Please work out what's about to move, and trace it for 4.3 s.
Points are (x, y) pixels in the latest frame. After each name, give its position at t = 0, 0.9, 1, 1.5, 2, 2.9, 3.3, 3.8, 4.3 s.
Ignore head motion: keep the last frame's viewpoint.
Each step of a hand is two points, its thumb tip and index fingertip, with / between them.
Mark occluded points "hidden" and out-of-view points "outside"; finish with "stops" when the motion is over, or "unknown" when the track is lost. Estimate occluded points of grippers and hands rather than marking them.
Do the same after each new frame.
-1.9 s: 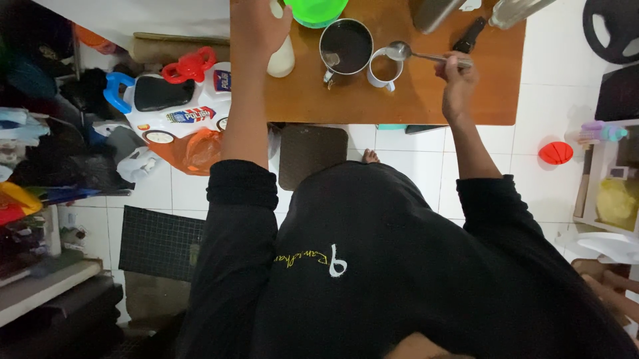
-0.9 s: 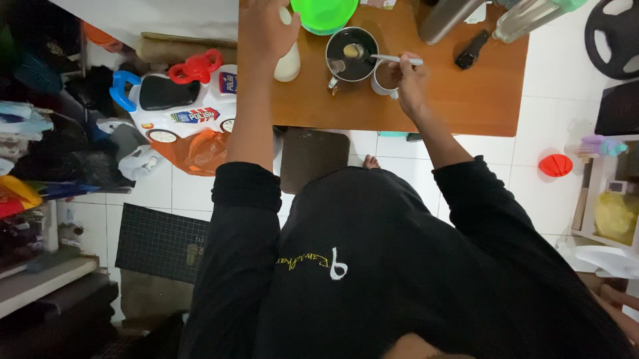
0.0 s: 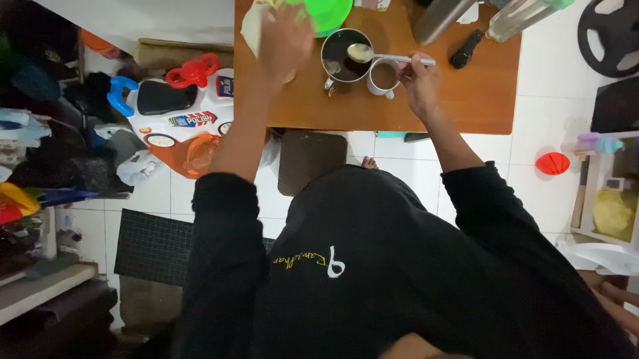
metal spoon: (389, 57) (405, 64) (404, 63) (415, 69) (428, 76) (422, 66) (387, 63) (387, 63) (395, 64)
left hand: (311, 28)/(305, 19) (311, 113)/(263, 89) stops
right hand: (417, 55)/(412, 53) (433, 61)/(428, 61) (434, 61)/(429, 60) (447, 68)/(441, 68) (455, 74)/(450, 74) (449, 68)/(444, 65) (414, 63)/(409, 60) (415, 62)/(409, 60) (427, 60)/(417, 61)

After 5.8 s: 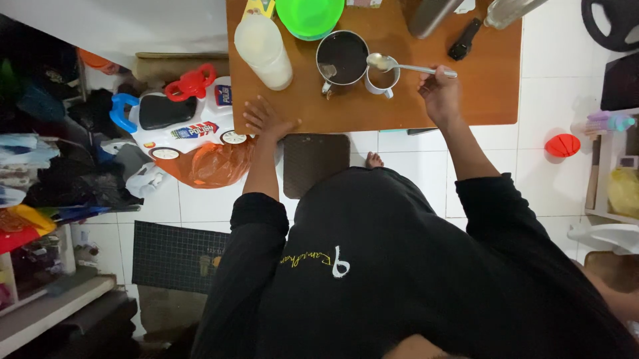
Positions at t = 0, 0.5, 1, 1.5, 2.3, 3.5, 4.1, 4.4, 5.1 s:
metal spoon: (409, 67) (420, 69) (413, 69) (412, 69) (380, 58) (387, 60) (394, 63) (399, 66) (423, 70)
right hand: (442, 64)/(433, 66) (449, 64)/(442, 64) (430, 70)/(425, 70) (427, 75)/(422, 74) (408, 57)/(404, 55) (418, 57)/(412, 55) (424, 60)/(418, 60) (430, 60)/(423, 61) (452, 63)/(446, 64)

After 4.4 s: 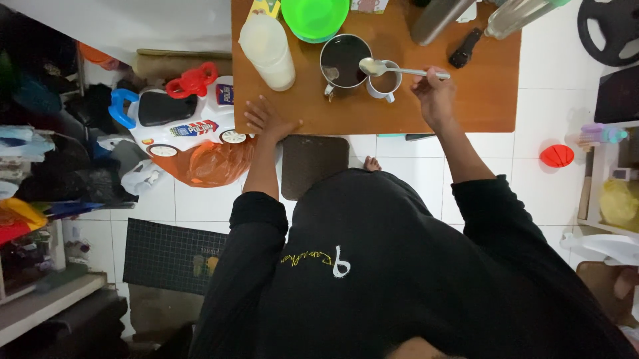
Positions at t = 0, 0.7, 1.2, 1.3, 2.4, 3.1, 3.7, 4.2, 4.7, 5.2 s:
metal spoon: (402, 71) (426, 75) (415, 75) (415, 75) (379, 62) (386, 62) (393, 65) (397, 66) (402, 68) (420, 72)
right hand: (433, 67)/(426, 67) (455, 70)/(449, 71) (429, 79)/(426, 78) (428, 80)/(426, 79) (402, 59)/(398, 56) (418, 58)/(409, 58) (426, 61)/(417, 62) (429, 61)/(420, 63) (435, 63)/(427, 65) (453, 68)/(444, 70)

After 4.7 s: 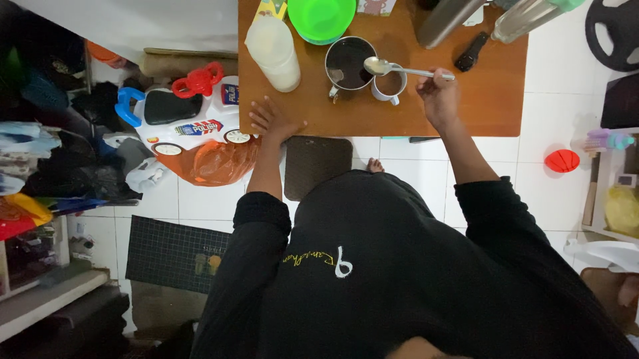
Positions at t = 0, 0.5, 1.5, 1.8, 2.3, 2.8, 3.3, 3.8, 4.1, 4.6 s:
metal spoon: (407, 71) (424, 76) (431, 70) (431, 67) (400, 65) (397, 61) (377, 56) (380, 56) (385, 60) (393, 61)
right hand: (440, 67)/(432, 69) (458, 73)/(449, 74) (457, 70)/(450, 70) (468, 65)/(459, 64) (434, 60)/(424, 64) (426, 58)/(416, 60) (400, 53)/(392, 52) (412, 50)/(405, 50) (418, 56)/(410, 56) (430, 59)/(421, 59)

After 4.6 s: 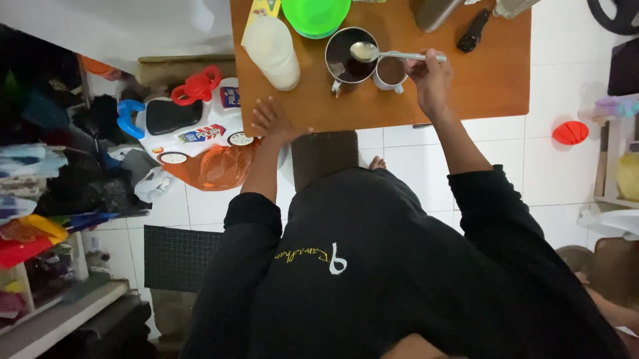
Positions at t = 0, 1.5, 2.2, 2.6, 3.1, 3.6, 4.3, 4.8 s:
metal spoon: (396, 55) (411, 57) (433, 63) (423, 65) (422, 64) (413, 75) (428, 52) (384, 53)
right hand: (434, 49)/(424, 50) (448, 49)/(438, 53) (467, 56)/(458, 58) (445, 63)/(438, 63) (437, 72)/(434, 69) (423, 85)/(422, 81) (463, 52)/(451, 54) (413, 46)/(406, 50)

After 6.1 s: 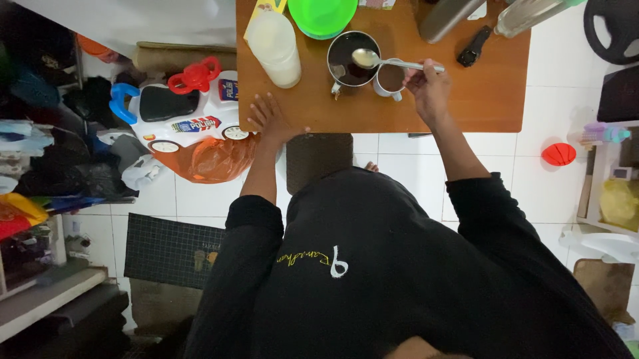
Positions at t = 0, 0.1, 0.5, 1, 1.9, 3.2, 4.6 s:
metal spoon: (396, 63) (397, 64) (399, 65) (400, 64) (427, 81) (420, 62) (386, 61)
right hand: (430, 58)/(420, 62) (431, 59)/(420, 65) (433, 60)/(422, 64) (436, 61)/(426, 63) (458, 78)/(449, 80) (456, 65)/(445, 64) (419, 59)/(412, 62)

